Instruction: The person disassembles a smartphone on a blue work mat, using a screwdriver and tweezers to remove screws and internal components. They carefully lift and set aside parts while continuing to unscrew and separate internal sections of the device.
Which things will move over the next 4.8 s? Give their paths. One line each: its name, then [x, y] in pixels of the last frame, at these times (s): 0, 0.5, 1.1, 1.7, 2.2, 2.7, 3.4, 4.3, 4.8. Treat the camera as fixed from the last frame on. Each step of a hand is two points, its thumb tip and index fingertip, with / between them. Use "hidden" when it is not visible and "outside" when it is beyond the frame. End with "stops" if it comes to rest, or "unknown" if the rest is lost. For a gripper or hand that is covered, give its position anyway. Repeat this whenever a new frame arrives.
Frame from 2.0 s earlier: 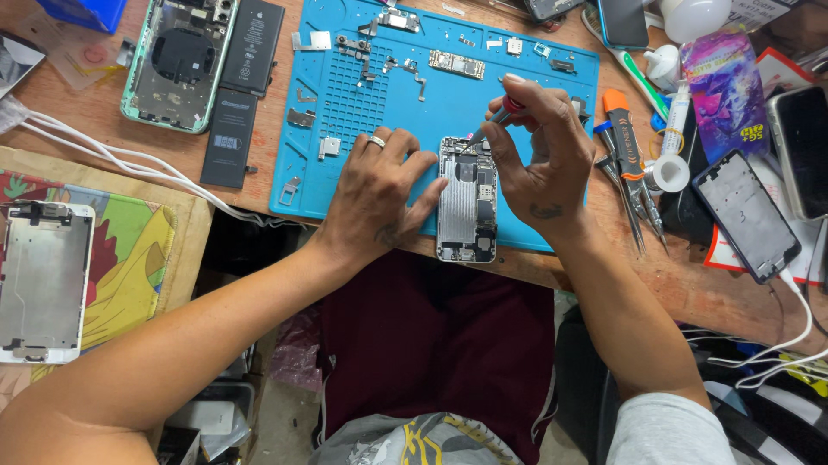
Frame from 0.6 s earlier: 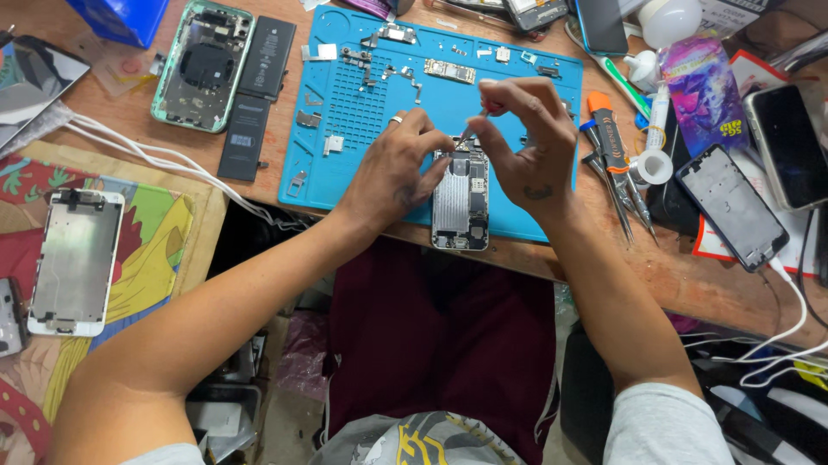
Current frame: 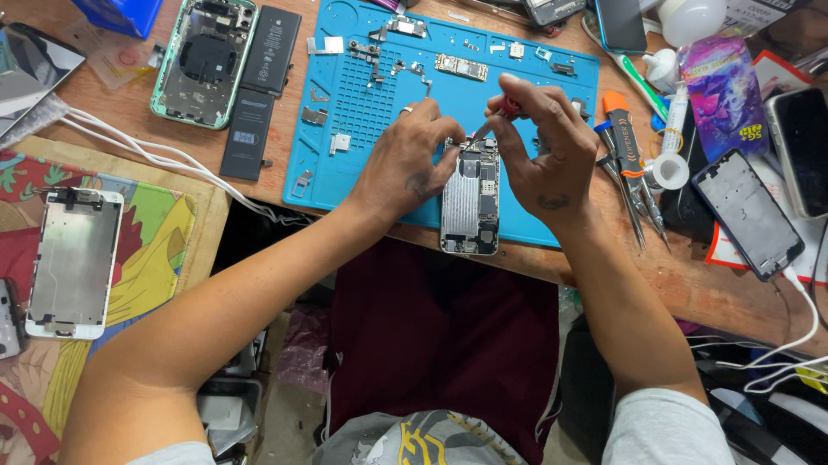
red-capped precision screwdriver: [494, 120] [506, 109] [508, 108] [524, 98] [523, 97] [533, 95] [535, 96] [545, 90] [542, 95]
left hand: [460, 152]/[456, 144] [460, 150]/[454, 142] [460, 144]/[450, 144] [412, 123]/[415, 120] [405, 117]/[416, 115] [462, 143]/[459, 139] [468, 144]/[461, 142] [405, 134]/[400, 135] [405, 134]/[401, 135]
right hand: [488, 117]/[505, 74] [498, 114]/[519, 67] [507, 110]/[538, 64] [526, 97]/[558, 61] [525, 99]/[560, 60] [534, 94]/[569, 59] [536, 95]/[569, 60] [547, 88]/[583, 53] [542, 92]/[576, 58]

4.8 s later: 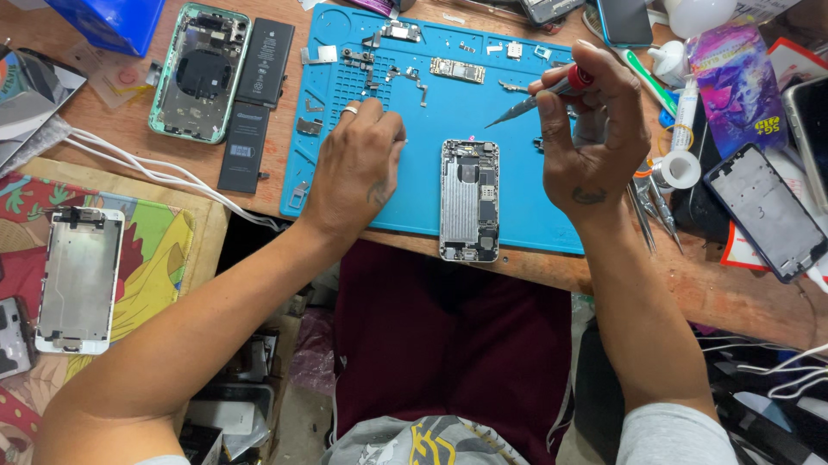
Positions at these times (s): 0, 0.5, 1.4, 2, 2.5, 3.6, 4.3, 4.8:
red-capped precision screwdriver: [540, 99] [501, 122] [507, 127] [496, 113] [477, 151] [475, 148] [472, 156] [471, 154]
left hand: [401, 142]/[397, 144] [451, 186]/[444, 143] [441, 171]/[442, 154] [442, 171]/[441, 155] [446, 174]/[442, 156] stops
right hand: [539, 96]/[574, 60] [497, 122]/[523, 77] [500, 117]/[527, 76] [495, 114]/[488, 74] [458, 158]/[464, 144] [458, 164]/[465, 150] [454, 166]/[456, 153] [453, 161]/[454, 153]

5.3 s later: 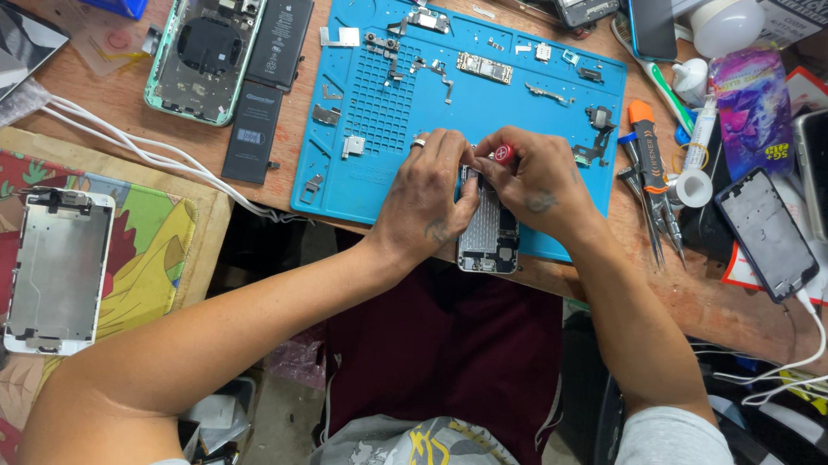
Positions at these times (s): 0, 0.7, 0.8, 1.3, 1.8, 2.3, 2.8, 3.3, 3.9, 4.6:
red-capped precision screwdriver: [495, 156] [592, 112] [613, 112] [567, 125] [539, 133] [531, 135] [508, 129] [495, 133] [513, 135] [511, 137]
left hand: [471, 179]/[465, 163] [471, 182]/[479, 150] [471, 181]/[476, 152] [469, 202]/[472, 165] [468, 210]/[469, 163] [475, 213]/[472, 163] [463, 225]/[472, 171] [460, 228]/[472, 170] [461, 227]/[471, 175] [463, 221]/[471, 177]
right hand: [479, 162]/[480, 152] [570, 97]/[560, 102] [589, 89]/[567, 102] [539, 126]/[607, 84] [502, 138]/[553, 90] [495, 137]/[544, 93] [466, 139]/[516, 84] [472, 144]/[497, 95] [477, 144]/[521, 94] [480, 156]/[532, 94]

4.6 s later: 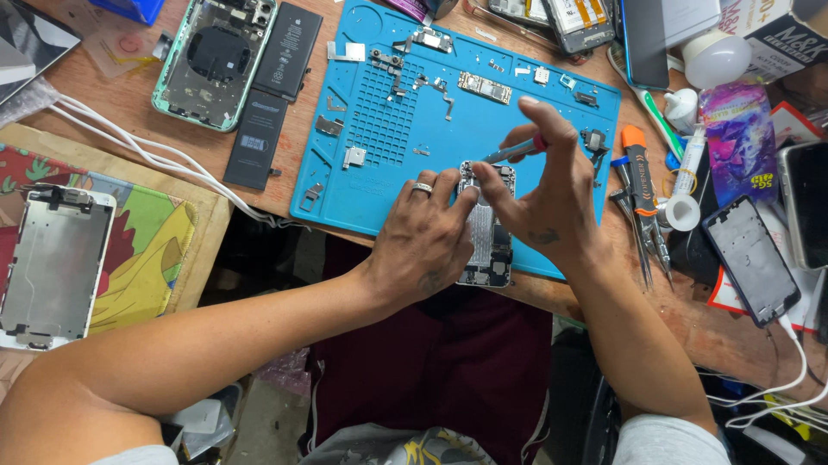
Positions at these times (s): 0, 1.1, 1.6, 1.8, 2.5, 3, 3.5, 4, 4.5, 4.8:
red-capped precision screwdriver: [510, 152] [527, 149] [532, 154] [542, 142] [539, 143] [542, 139] [544, 139] [543, 139] [544, 138] [533, 141]
left hand: [459, 232]/[468, 189] [460, 177]/[452, 162] [463, 172]/[457, 172] [436, 132]/[432, 139] [422, 120]/[419, 132] [408, 125]/[431, 125] [405, 121]/[427, 121] [402, 124]/[422, 125] [418, 127]/[432, 127] [471, 205]/[460, 187]
right hand: [478, 169]/[531, 112] [504, 158]/[553, 102] [506, 162]/[564, 105] [520, 150]/[582, 99] [516, 150]/[574, 104] [520, 145]/[579, 97] [521, 144]/[579, 96] [520, 144]/[578, 96] [521, 142]/[579, 94] [514, 146]/[562, 98]

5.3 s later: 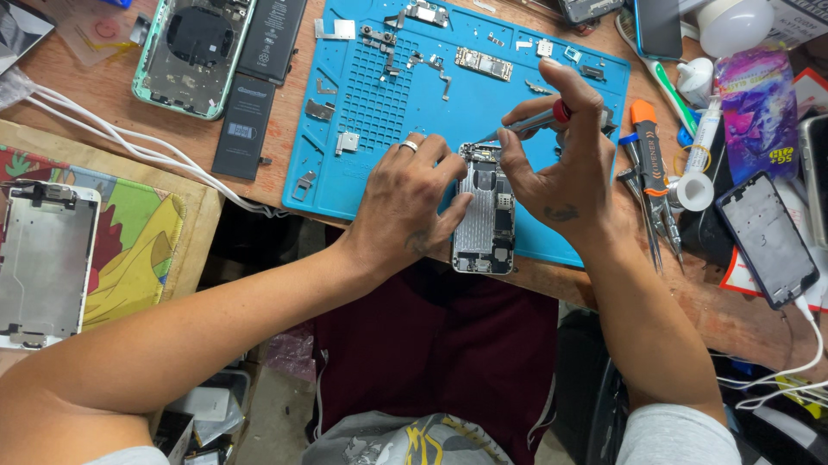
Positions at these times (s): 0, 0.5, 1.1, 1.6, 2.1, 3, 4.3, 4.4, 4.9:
red-capped precision screwdriver: [525, 125] [520, 127] [507, 123] [512, 126] [511, 129] [511, 128] [527, 131] [528, 131] [531, 122]
left hand: [469, 198]/[454, 178] [470, 198]/[452, 179] [468, 199]/[452, 180] [468, 199]/[451, 179] [468, 199]/[452, 178] [469, 198]/[452, 180] [458, 158]/[446, 149] [461, 156]/[448, 153] [424, 96]/[418, 96]
right hand: [499, 132]/[548, 76] [496, 132]/[539, 82] [476, 129]/[513, 79] [475, 132]/[524, 79] [478, 130]/[526, 82] [481, 134]/[515, 75] [496, 141]/[561, 83] [495, 141]/[560, 84] [503, 127]/[577, 65]

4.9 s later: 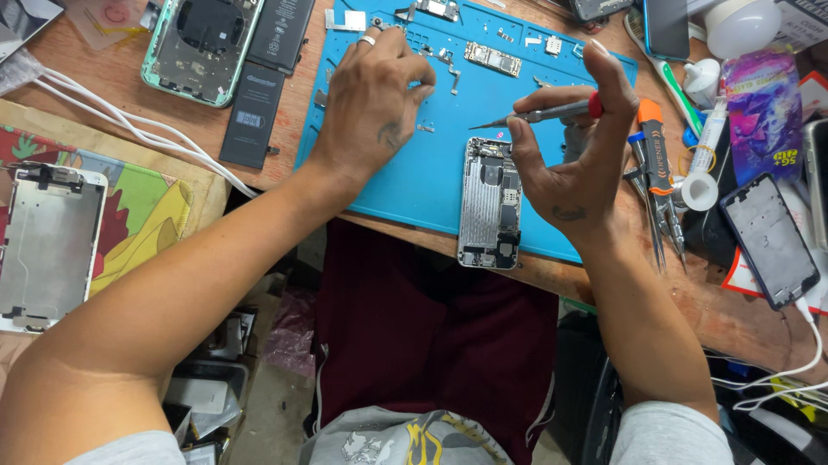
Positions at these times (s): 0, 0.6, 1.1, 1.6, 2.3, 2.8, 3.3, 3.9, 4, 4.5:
red-capped precision screwdriver: [543, 115] [547, 112] [546, 111] [553, 108] [545, 115] [532, 120] [527, 118] [517, 121] [524, 116] [533, 118]
left hand: [433, 88]/[427, 88] [430, 92]/[428, 99] [426, 89]/[427, 97] [418, 91]/[421, 99] [415, 92]/[423, 96] [478, 180]/[460, 151] [476, 180]/[455, 156] stops
right hand: [514, 120]/[594, 58] [517, 119]/[599, 59] [514, 119]/[595, 59] [523, 115]/[603, 55] [516, 121]/[580, 61] [504, 125]/[558, 68] [501, 122]/[556, 67] [494, 137]/[532, 76] [485, 137]/[544, 69] [503, 122]/[556, 58]

